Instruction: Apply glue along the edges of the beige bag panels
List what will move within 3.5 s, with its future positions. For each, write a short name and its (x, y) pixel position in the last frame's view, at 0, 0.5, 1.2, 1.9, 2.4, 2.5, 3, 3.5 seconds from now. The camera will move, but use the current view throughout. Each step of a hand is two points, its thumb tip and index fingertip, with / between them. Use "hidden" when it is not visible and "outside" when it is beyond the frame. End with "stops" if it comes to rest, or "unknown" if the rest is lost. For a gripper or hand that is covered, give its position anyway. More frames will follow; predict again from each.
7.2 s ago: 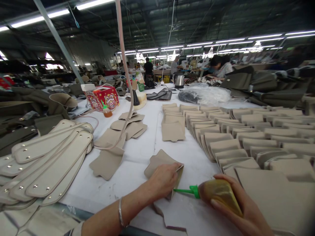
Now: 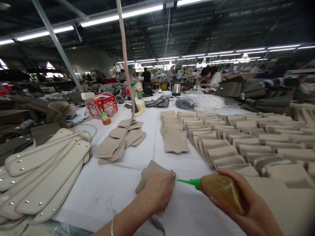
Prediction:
glue squeeze bottle with green nozzle: (220, 191) (209, 187) (210, 186) (211, 197) (211, 202) (211, 204) (211, 203) (210, 201)
right hand: (215, 193)/(220, 173) (202, 187)/(205, 170) (205, 186)/(207, 170) (206, 198)/(206, 179) (206, 207)/(206, 185) (206, 209)/(206, 187) (207, 204)/(207, 184) (206, 202)/(206, 182)

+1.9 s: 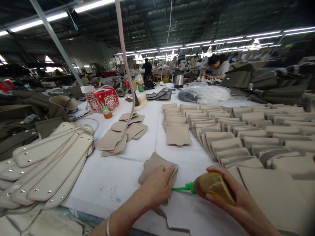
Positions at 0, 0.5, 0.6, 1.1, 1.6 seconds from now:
glue squeeze bottle with green nozzle: (213, 187) (213, 192) (213, 194) (213, 194) (212, 191)
right hand: (208, 189)/(209, 171) (208, 197)/(208, 177) (208, 199)/(208, 178) (208, 194)/(210, 175) (207, 192)/(208, 173)

